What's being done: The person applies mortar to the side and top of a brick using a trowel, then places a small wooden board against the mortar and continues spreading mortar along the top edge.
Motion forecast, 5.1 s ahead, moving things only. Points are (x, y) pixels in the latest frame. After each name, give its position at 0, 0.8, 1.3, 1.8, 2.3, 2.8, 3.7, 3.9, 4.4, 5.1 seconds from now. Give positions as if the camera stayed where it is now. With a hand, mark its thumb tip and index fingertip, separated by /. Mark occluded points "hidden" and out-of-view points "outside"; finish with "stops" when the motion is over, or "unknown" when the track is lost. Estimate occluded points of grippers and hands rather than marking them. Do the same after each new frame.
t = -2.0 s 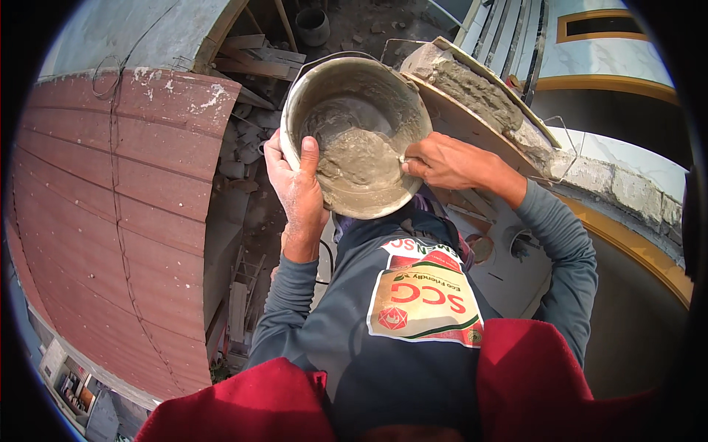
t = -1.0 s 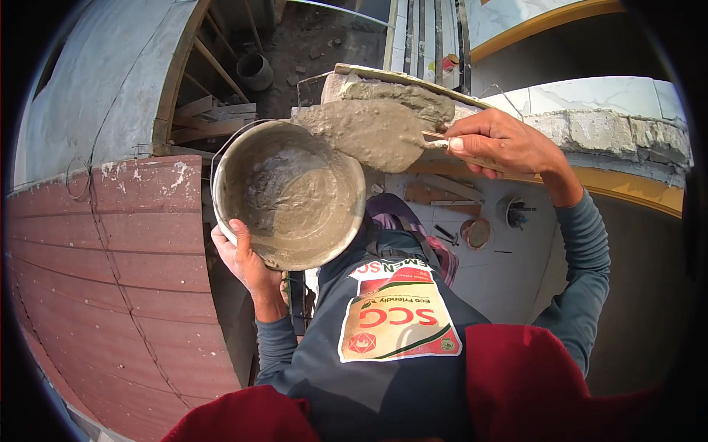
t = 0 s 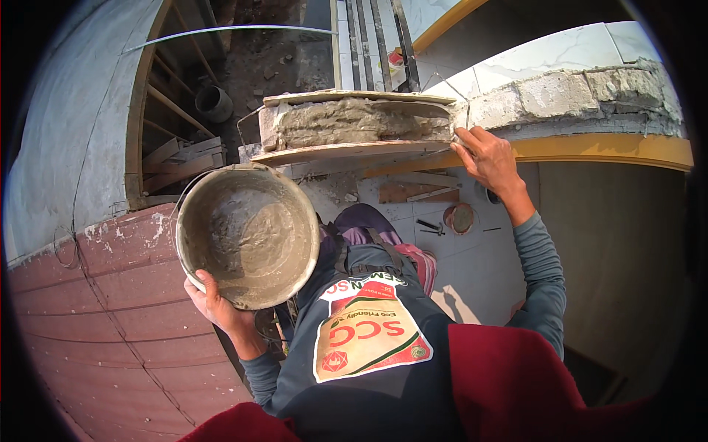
pointed trowel with wooden handle: (438, 114) (377, 131) (288, 207) (280, 229) (309, 193) (365, 93) (363, 115) (363, 120) (284, 169) (289, 238)
left hand: (195, 270)/(200, 265) (200, 266)/(202, 261) (216, 257)/(214, 257) (210, 269)/(213, 267) (207, 271)/(213, 269) (206, 271)/(211, 268) (205, 272)/(208, 268) (205, 271)/(208, 266) (207, 261)/(207, 260) (206, 263)/(206, 259)
right hand: (458, 147)/(460, 132) (410, 165)/(408, 144) (316, 219)/(330, 208) (301, 226)/(326, 221) (348, 184)/(367, 192) (393, 120)/(401, 108) (391, 147)/(389, 129) (392, 150)/(389, 132) (326, 190)/(320, 174) (309, 236)/(321, 230)

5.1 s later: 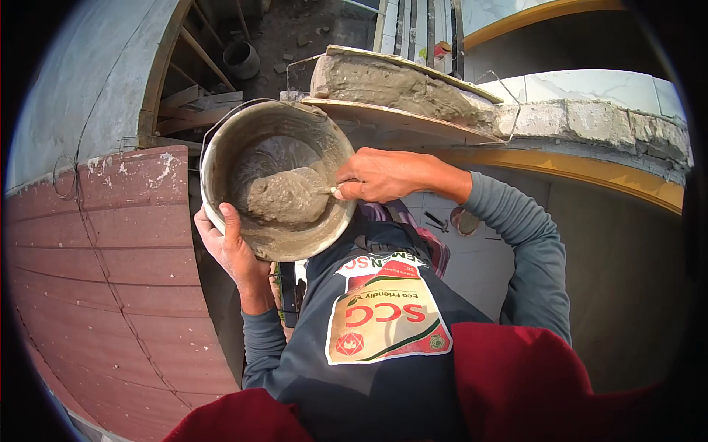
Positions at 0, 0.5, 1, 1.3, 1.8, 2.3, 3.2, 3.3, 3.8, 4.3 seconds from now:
mortar-stained bucket with wire handle: (279, 180) (277, 183) (275, 185) (275, 184) (274, 183) (276, 183) (277, 182) (277, 183) (276, 190) (275, 199)
pointed trowel with wooden handle: (317, 193) (327, 177) (461, 131) (521, 116) (506, 116) (505, 106) (423, 92) (440, 93) (419, 103) (420, 113)
left hand: (222, 201)/(221, 199) (217, 205)/(219, 206) (214, 208)/(216, 208) (212, 207)/(214, 207) (213, 206)/(212, 203) (214, 206)/(217, 206) (219, 206)/(219, 206) (219, 208)/(219, 207) (216, 218)/(216, 214) (216, 228)/(210, 221)
right hand: (341, 195)/(352, 192) (359, 177)/(379, 182) (507, 157)/(499, 159) (540, 148)/(545, 138) (522, 150)/(526, 138) (511, 149)/(519, 135) (444, 133)/(449, 115) (460, 133)/(465, 116) (443, 138)/(448, 121) (447, 146)/(448, 123)

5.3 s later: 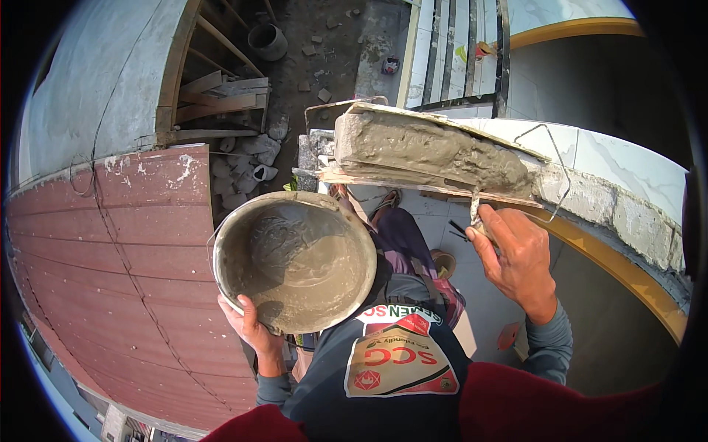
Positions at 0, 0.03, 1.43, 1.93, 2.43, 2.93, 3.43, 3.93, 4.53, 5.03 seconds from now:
pointed trowel with wooden handle: (457, 185) (457, 184) (447, 182) (444, 184) (451, 185) (475, 170) (488, 166) (487, 168) (474, 178) (486, 176)
left hand: (238, 294)/(234, 280) (238, 294)/(234, 281) (238, 287)/(235, 275) (240, 284)/(241, 276) (239, 283)/(239, 273) (240, 280)/(235, 269) stops
right hand: (473, 233)/(481, 209) (473, 235)/(481, 211) (466, 230)/(473, 208) (463, 230)/(469, 206) (468, 232)/(475, 208) (487, 219)/(497, 198) (496, 218)/(507, 197) (494, 217)/(505, 197) (485, 227)/(493, 205) (485, 224)/(499, 207)

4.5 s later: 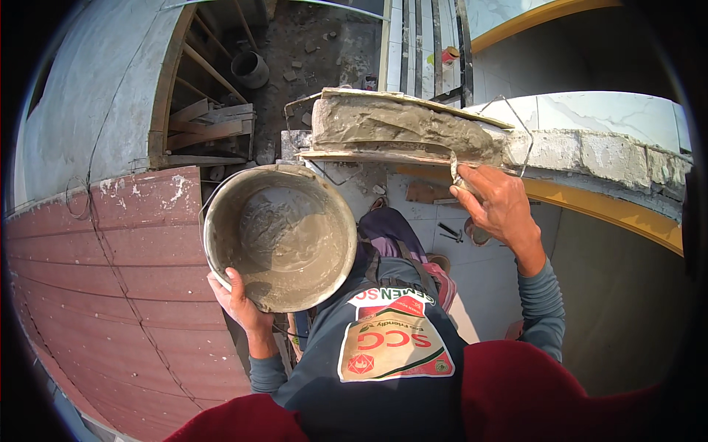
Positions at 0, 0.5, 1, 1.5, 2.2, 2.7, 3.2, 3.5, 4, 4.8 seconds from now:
pointed trowel with wooden handle: (438, 147) (450, 145) (450, 163) (429, 185) (455, 160) (449, 227) (457, 221) (430, 184) (455, 153) (302, 208)
left hand: (227, 267)/(224, 258) (227, 266)/(224, 257) (225, 264)/(226, 260) (223, 261)/(222, 254) (223, 257)/(222, 249) (222, 256)/(220, 245) (224, 257)/(223, 248) (223, 257)/(224, 250) (227, 254)/(227, 248) (235, 250)/(231, 241)
right hand: (458, 190)/(461, 169) (458, 190)/(467, 171) (441, 193)/(453, 183) (421, 206)/(435, 210) (461, 190)/(441, 188) (462, 251)/(446, 256) (468, 240)/(453, 249) (435, 228)/(430, 226) (461, 201)/(469, 183) (327, 228)/(339, 217)

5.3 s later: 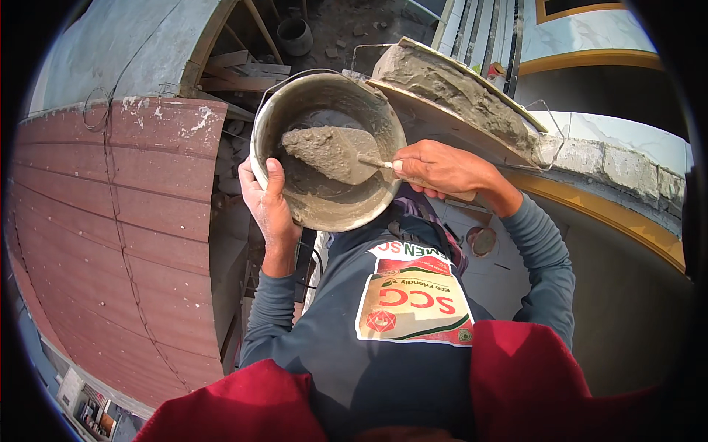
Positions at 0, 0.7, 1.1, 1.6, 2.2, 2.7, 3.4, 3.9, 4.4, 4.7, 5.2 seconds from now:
pointed trowel with wooden handle: (363, 159) (487, 87) (483, 91) (478, 93) (496, 101) (496, 95) (494, 121) (441, 124) (498, 152) (492, 149) (509, 159)
right hand: (397, 164)/(414, 183) (507, 127)/(508, 128) (492, 125)/(500, 111) (485, 127)/(493, 114) (506, 139)/(512, 122) (506, 133)/(513, 118) (512, 154)/(507, 156) (478, 147)/(465, 154) (522, 180)/(512, 180) (519, 177)/(508, 178) (531, 187)/(521, 186)

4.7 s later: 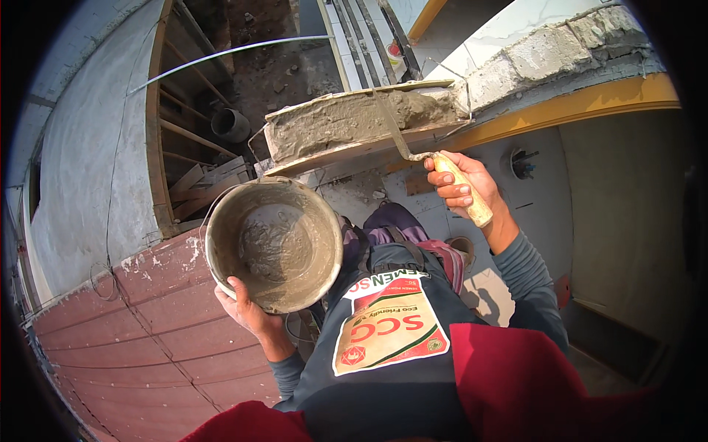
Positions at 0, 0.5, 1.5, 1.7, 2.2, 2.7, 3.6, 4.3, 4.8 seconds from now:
mortar-stained bucket with wire handle: (273, 244) (273, 245) (279, 239) (276, 243) (277, 243) (280, 251) (281, 266) stops
pointed trowel with wooden handle: (403, 147) (427, 141) (287, 190) (294, 209) (306, 242) (306, 240) (375, 110) (370, 102) (359, 118)
left hand: (229, 274)/(230, 270) (230, 275)/(227, 270) (255, 267)/(236, 267) (255, 265)/(240, 266) (247, 269)/(240, 268) (245, 286)/(240, 285) (245, 298)/(242, 299) stops
right hand: (447, 150)/(434, 162) (467, 149)/(453, 158) (328, 211)/(324, 201) (330, 216)/(332, 205) (329, 234)/(351, 230) (341, 229)/(360, 231) (411, 106)/(417, 108) (409, 120)/(394, 100) (400, 133)/(384, 112)

